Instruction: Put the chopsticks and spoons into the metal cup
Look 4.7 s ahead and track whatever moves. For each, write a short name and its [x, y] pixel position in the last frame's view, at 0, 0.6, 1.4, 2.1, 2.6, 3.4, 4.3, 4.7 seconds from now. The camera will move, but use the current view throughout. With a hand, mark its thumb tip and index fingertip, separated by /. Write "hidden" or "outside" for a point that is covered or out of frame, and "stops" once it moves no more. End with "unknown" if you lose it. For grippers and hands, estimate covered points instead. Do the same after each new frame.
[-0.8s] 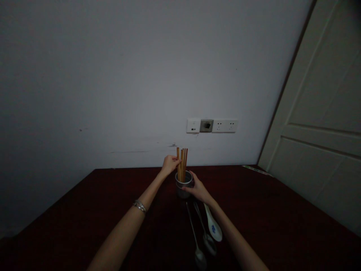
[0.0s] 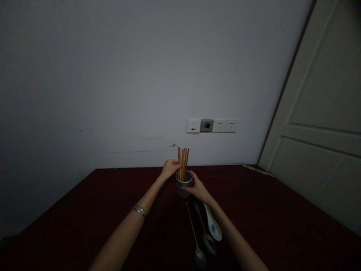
long slim metal spoon: [194, 235] [194, 235] [194, 235] [194, 233] [193, 234] [195, 196] [191, 189] [196, 159]
left hand: [182, 165]/[181, 167] [176, 166]/[175, 163] [188, 215]/[185, 219] [194, 222]/[190, 222] [192, 222]/[189, 222] [196, 192]/[193, 196] [194, 187]/[190, 188] [181, 175]/[175, 164]
right hand: [183, 189]/[188, 170] [188, 186]/[194, 167] [217, 184]/[216, 179] [218, 185]/[216, 181] [218, 185]/[216, 180] [215, 169]/[214, 167] [194, 174]/[194, 167] [200, 145]/[201, 140]

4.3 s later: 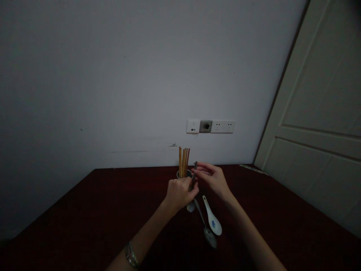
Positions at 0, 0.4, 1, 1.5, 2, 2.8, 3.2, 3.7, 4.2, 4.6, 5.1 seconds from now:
long slim metal spoon: [193, 186] [198, 158] [185, 167] [182, 174] [182, 174] [183, 175] [178, 172] stops
left hand: [195, 184]/[191, 186] [183, 173]/[177, 163] [186, 180]/[181, 169] [186, 181]/[183, 169] [186, 181]/[183, 170] [185, 181]/[182, 170] [186, 180]/[183, 170] [186, 179]/[181, 169] [179, 172]/[174, 165] [177, 165]/[177, 162] [197, 213]/[196, 217]
right hand: [196, 172]/[195, 166] [201, 145]/[202, 140] [184, 156]/[185, 151] [180, 164]/[180, 159] [180, 166]/[179, 161] [182, 164]/[183, 167] [182, 165]/[183, 167] [194, 164]/[194, 167] [213, 178]/[213, 180] [218, 186]/[217, 188] [218, 187]/[216, 188]

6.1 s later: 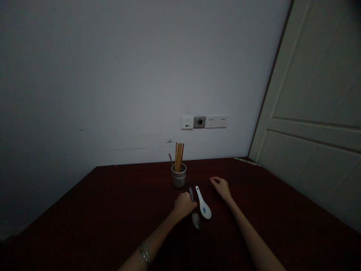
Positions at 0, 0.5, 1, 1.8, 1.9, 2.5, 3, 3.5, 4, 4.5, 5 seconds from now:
metal tablespoon with flared handle: [194, 209] [190, 189] [186, 179] [181, 162] [181, 157] [178, 154] [179, 153] [178, 152] [177, 152] [175, 149] [178, 152]
left hand: [193, 204]/[192, 205] [191, 184]/[189, 190] [187, 178]/[185, 182] [175, 166]/[172, 170] [168, 162]/[167, 166] [165, 165]/[165, 165] [164, 164]/[164, 166] [172, 167]/[173, 168] [173, 167]/[175, 167] [162, 146]/[163, 147] [172, 135]/[173, 137]
right hand: [211, 179]/[209, 180] [210, 176]/[209, 177] [193, 165]/[191, 161] [182, 152]/[182, 150] [182, 145]/[182, 144] [179, 143]/[180, 143] [180, 142]/[180, 142] [177, 140]/[178, 139] [177, 140]/[177, 139] [186, 150]/[187, 148] [187, 167]/[189, 159]

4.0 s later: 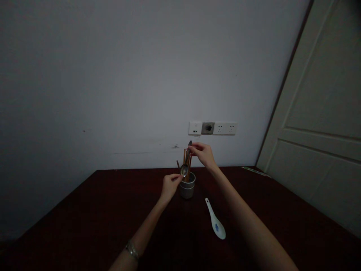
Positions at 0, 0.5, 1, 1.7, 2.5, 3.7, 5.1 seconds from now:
long slim metal spoon: [180, 171] [180, 171] [180, 171] [180, 171] [180, 171] [179, 173] [182, 155]
metal tablespoon with flared handle: [187, 160] [186, 156] [190, 158] [189, 170] [189, 171] [187, 174] [187, 174]
left hand: [183, 176]/[184, 176] [171, 153]/[172, 154] [182, 142]/[182, 143] [188, 158]/[189, 158] [187, 158]/[186, 161] [179, 164]/[178, 159] [179, 137]/[180, 137]
right hand: [189, 147]/[189, 146] [199, 158]/[199, 156] [198, 177]/[198, 167] [189, 189]/[190, 171] [189, 188]/[189, 172] [188, 188]/[190, 172] [190, 188]/[192, 170]

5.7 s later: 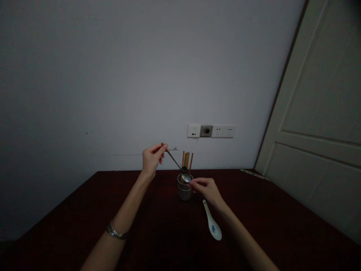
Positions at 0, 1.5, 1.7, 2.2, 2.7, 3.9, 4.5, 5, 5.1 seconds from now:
long slim metal spoon: [177, 163] [192, 161] [190, 165] [188, 173] [186, 173] [191, 172] stops
white ceramic spoon with blue motif: [212, 223] [212, 223] [212, 223] [212, 223] [212, 223] [212, 222] [198, 193] [195, 179] [192, 175]
left hand: [167, 146]/[167, 146] [184, 181]/[177, 170] [186, 181]/[179, 169] [187, 182]/[182, 173] [186, 181]/[182, 172] [169, 164]/[171, 162] [176, 166]/[178, 170] [193, 186]/[190, 195] [188, 178]/[187, 188]
right hand: [191, 182]/[188, 183] [197, 143]/[195, 144] [194, 148]/[193, 150] [190, 162]/[189, 163] [190, 164]/[189, 161] [203, 204]/[199, 200] [206, 179]/[204, 177] [210, 172]/[210, 170] [208, 172]/[208, 170]

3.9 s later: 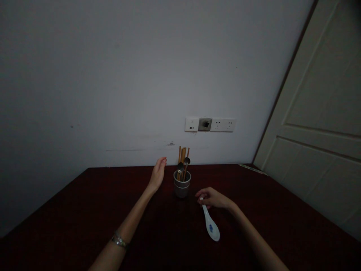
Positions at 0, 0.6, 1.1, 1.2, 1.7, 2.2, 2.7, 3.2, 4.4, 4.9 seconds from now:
white ceramic spoon with blue motif: [210, 222] [196, 192] [193, 178] [189, 174] [175, 159] [176, 165] [176, 174] [177, 177] stops
left hand: [164, 160]/[166, 158] [171, 164]/[173, 168] [189, 186]/[187, 195] [184, 177]/[183, 188] [172, 149]/[168, 158] [177, 155]/[170, 162] [177, 164]/[171, 171] [178, 169]/[172, 177] [176, 157]/[174, 156] [187, 154]/[188, 155]
right hand: [200, 203]/[196, 198] [204, 177]/[202, 175] [209, 170]/[209, 167] [207, 170]/[206, 167] [199, 174]/[195, 174] [204, 173]/[199, 174] [201, 176]/[198, 176] [185, 186]/[189, 172] [181, 187]/[182, 173] [182, 187]/[182, 172]

